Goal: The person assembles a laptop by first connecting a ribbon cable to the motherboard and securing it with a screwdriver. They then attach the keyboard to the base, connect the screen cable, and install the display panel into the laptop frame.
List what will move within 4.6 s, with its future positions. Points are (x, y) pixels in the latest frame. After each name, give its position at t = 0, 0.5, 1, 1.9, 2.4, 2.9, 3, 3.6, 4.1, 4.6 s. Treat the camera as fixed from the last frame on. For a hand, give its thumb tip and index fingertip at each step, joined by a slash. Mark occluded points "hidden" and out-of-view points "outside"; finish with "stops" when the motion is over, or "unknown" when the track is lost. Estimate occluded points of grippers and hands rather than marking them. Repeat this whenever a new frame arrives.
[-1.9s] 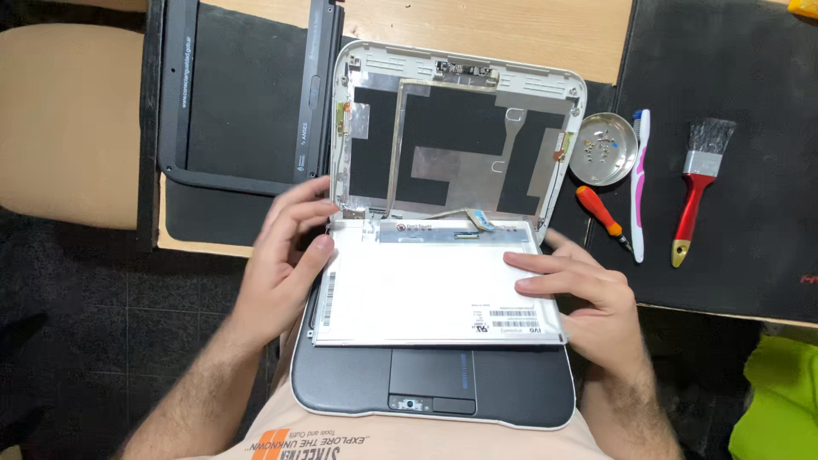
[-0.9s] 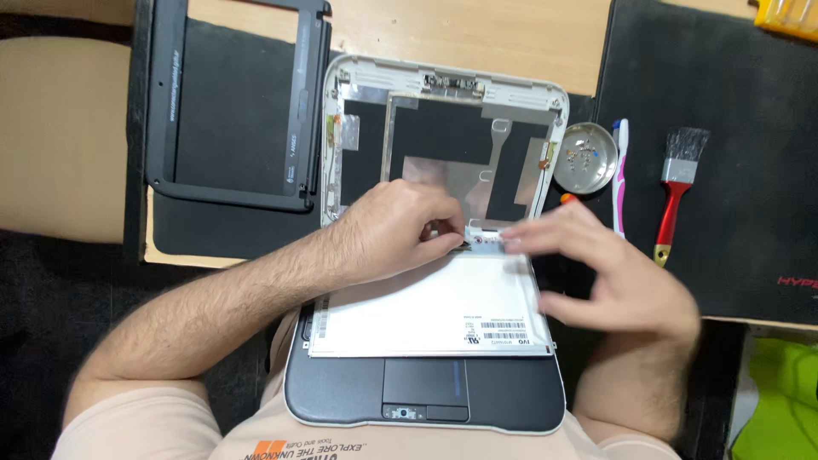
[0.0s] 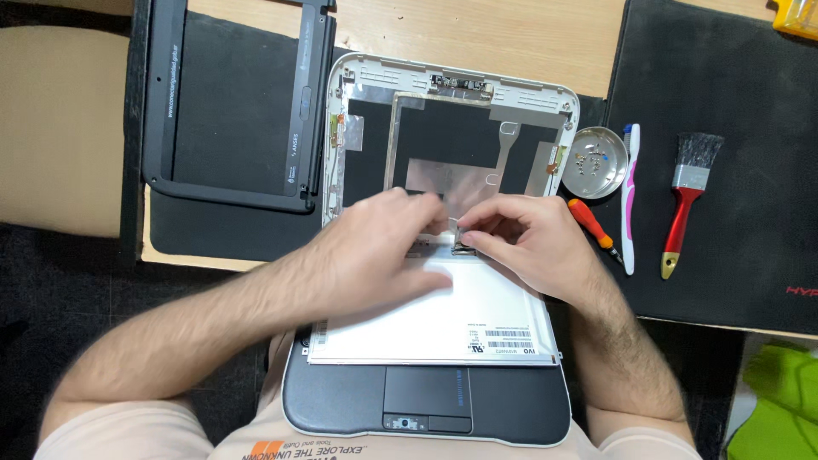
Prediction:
left hand: (451, 281)/(439, 233) (441, 372)/(439, 259) stops
right hand: (471, 239)/(459, 227) (462, 242)/(468, 238) (464, 243)/(469, 239) (473, 240)/(471, 240) (466, 240)/(472, 239) (463, 244)/(476, 244) (462, 244)/(476, 244) (464, 244)/(475, 244) (463, 241)/(462, 240) (467, 239)/(461, 227)

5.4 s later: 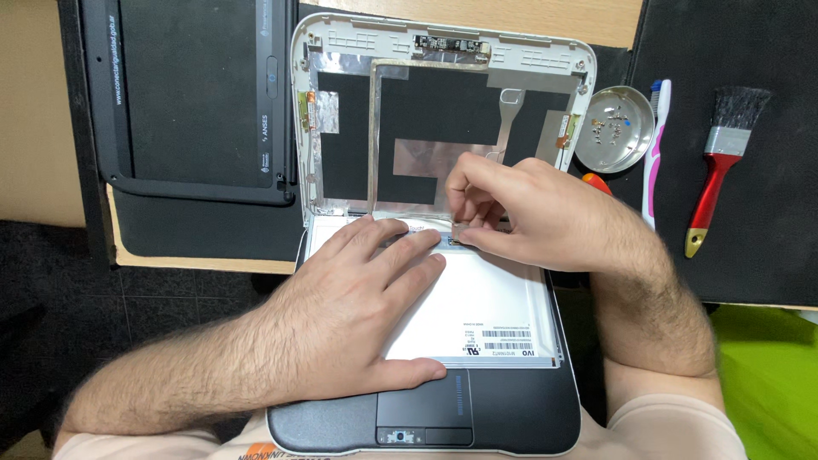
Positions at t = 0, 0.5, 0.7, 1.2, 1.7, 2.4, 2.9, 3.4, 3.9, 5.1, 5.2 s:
LCD display panel: (432, 294) (424, 291) (421, 292) (454, 158) (449, 136) (449, 138) (440, 138) (441, 136) (439, 147) (430, 205) (430, 205)
small open laptop: (431, 275) (431, 275) (431, 275) (431, 275) (431, 275) (431, 275) (431, 275) (426, 258) (430, 265) (423, 302) (425, 300)
display ribbon cable: (456, 230) (484, 253) stops
left hand: (440, 375)/(436, 260) (301, 275)/(339, 272) (293, 271)/(315, 262) (303, 188)/(304, 170) (318, 171)/(321, 147) (314, 168)/(315, 139) (314, 167)/(314, 147) (309, 177)/(298, 104) (308, 192)/(295, 119) (317, 259)/(308, 187) (316, 259)/(310, 193)
right hand: (456, 237)/(461, 214) (545, 282)/(528, 270) (543, 287)/(530, 275) (576, 189)/(604, 158) (550, 187)/(583, 136) (543, 186)/(575, 137) (542, 188)/(557, 139) (540, 217)/(578, 161) (546, 218)/(574, 164) (586, 234)/(589, 227) (551, 253)/(548, 228)

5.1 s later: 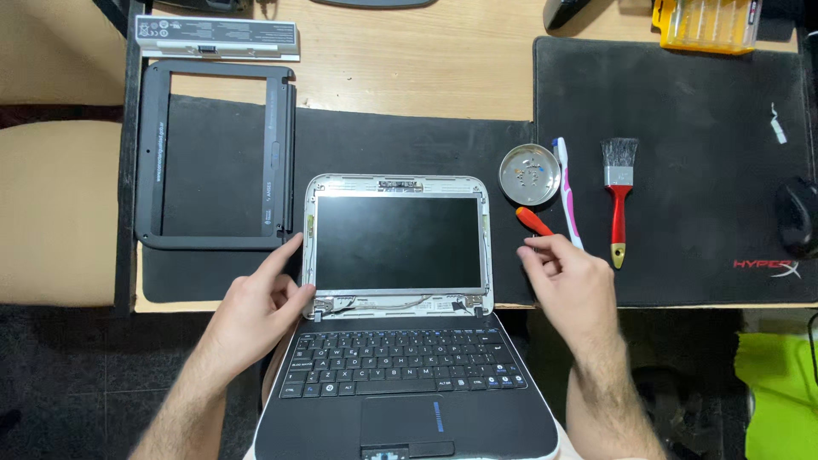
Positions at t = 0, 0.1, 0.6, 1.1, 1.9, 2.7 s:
orange-handled screwdriver: (537, 225) (537, 225) (537, 225) (540, 226) (533, 215) (586, 207)
left hand: (307, 290)/(300, 235) (306, 291)/(301, 239) (306, 297)/(302, 257) (301, 255)/(295, 248) (338, 242)/(339, 249) (341, 243)/(342, 251)
right hand: (526, 254)/(527, 249) (501, 274)/(497, 254) (488, 293)/(492, 261) (547, 240)/(552, 234) (525, 217)/(523, 210) (565, 193)/(594, 184)

